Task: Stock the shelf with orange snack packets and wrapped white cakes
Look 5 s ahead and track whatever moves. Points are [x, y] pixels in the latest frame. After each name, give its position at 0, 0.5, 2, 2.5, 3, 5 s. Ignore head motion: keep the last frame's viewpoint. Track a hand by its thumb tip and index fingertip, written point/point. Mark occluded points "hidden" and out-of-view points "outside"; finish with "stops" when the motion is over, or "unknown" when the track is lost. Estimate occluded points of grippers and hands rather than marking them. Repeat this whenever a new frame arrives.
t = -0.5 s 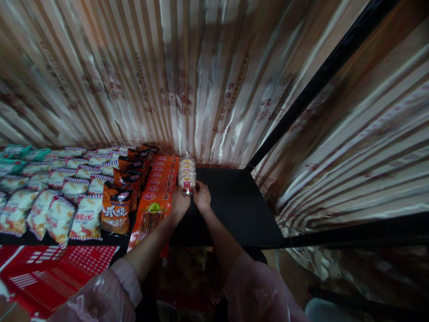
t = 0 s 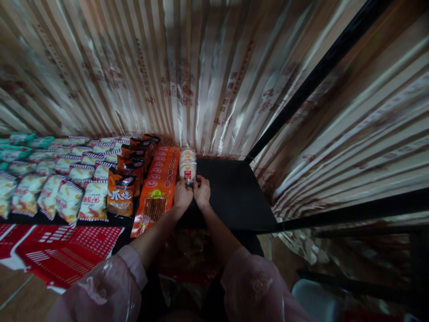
left hand: [188, 188]/[188, 182] [190, 199]/[192, 199] unknown
right hand: [196, 182]/[197, 177] [195, 197]/[190, 194] [186, 243]/[178, 241] [183, 243]/[176, 243] [181, 243]/[177, 245] [182, 256]/[179, 247]

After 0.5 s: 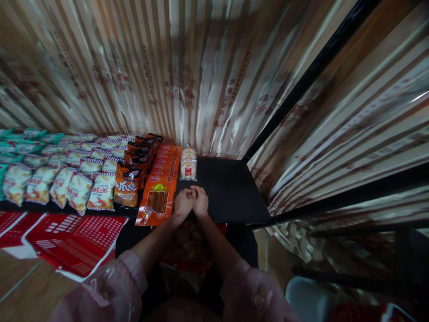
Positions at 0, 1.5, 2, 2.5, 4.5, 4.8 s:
right hand: [195, 192]/[190, 189] [186, 235]/[178, 234] [183, 235]/[177, 236] [180, 235]/[177, 238] [183, 245]/[180, 237] [187, 240]/[184, 240]

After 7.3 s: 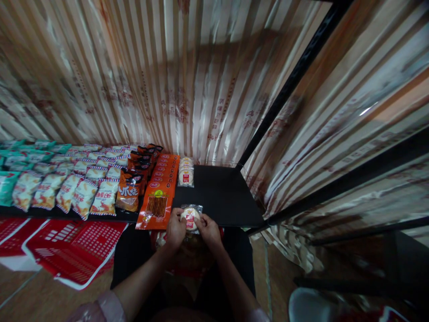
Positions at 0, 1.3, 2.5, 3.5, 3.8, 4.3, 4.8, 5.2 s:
wrapped white cake with red label: [191, 218] [189, 206] [188, 194] [187, 183] stops
left hand: [182, 218]/[183, 213] [185, 210]/[182, 202] [185, 200]/[183, 193] [186, 189]/[183, 182] stops
right hand: [196, 219]/[194, 218] [195, 208]/[195, 207] [194, 195]/[194, 194] [194, 185]/[194, 181] [194, 183]/[194, 180] stops

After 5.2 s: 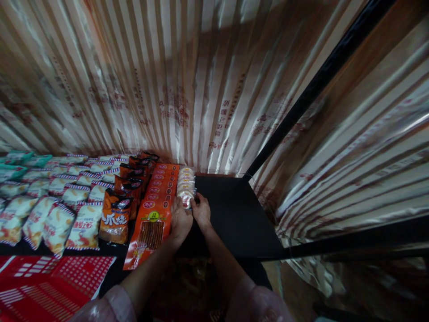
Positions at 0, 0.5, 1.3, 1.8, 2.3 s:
left hand: [185, 209]/[180, 198] [185, 212]/[190, 198] [183, 213]/[188, 198] [186, 211]/[188, 198] [193, 223]/[194, 211]
right hand: [193, 199]/[196, 194] [204, 183]/[200, 179] [197, 178]/[193, 175] [203, 184]/[199, 181] [199, 206]/[195, 202]

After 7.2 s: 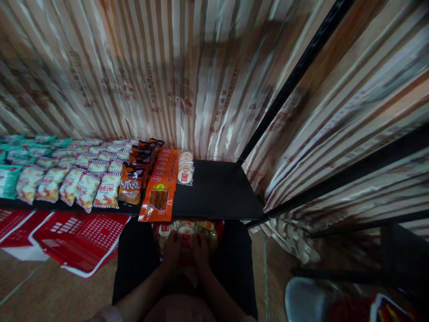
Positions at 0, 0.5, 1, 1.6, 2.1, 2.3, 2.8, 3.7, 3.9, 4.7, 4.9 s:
wrapped white cake with red label: [186, 237] [192, 232] [192, 220] [194, 212] [190, 203] [189, 200] [187, 194] [186, 187] [185, 185] stops
left hand: [178, 235]/[180, 236] [184, 229]/[186, 233] [182, 220]/[185, 219] [185, 213]/[186, 210] [179, 203]/[181, 200] [180, 202]/[181, 198] [184, 200]/[184, 193] [186, 199]/[181, 188] [187, 198]/[182, 186] stops
right hand: [195, 235]/[193, 234] [202, 231]/[200, 229] [202, 218]/[199, 215] [202, 208]/[201, 206] [196, 202]/[196, 199] [196, 199]/[196, 197] [194, 194]/[193, 192] [193, 186]/[193, 185] [193, 184]/[192, 183] stops

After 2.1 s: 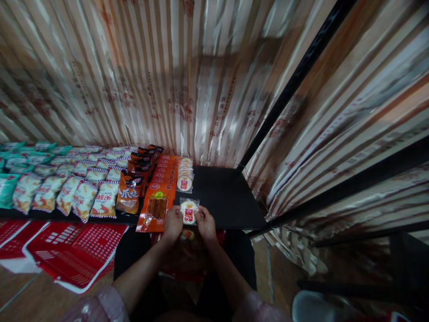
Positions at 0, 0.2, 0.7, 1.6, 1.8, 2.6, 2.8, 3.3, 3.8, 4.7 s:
wrapped white cake with red label: [190, 212] [188, 209] [186, 202] [185, 195] [185, 193] [185, 190] stops
left hand: [178, 212]/[180, 208] [179, 211]/[181, 207] [183, 209]/[183, 201] [185, 207]/[180, 196] [186, 206]/[181, 193] [186, 206]/[185, 193] [185, 205]/[183, 191] [184, 202]/[183, 190] [186, 204]/[185, 190] [191, 217]/[194, 211]
right hand: [196, 211]/[195, 207] [195, 208]/[195, 205] [193, 202]/[193, 200] [192, 194]/[192, 192] [192, 192]/[192, 191] [192, 190]/[192, 188] [192, 190]/[192, 187] [192, 188]/[192, 186] [192, 188]/[191, 186] [196, 199]/[194, 196]

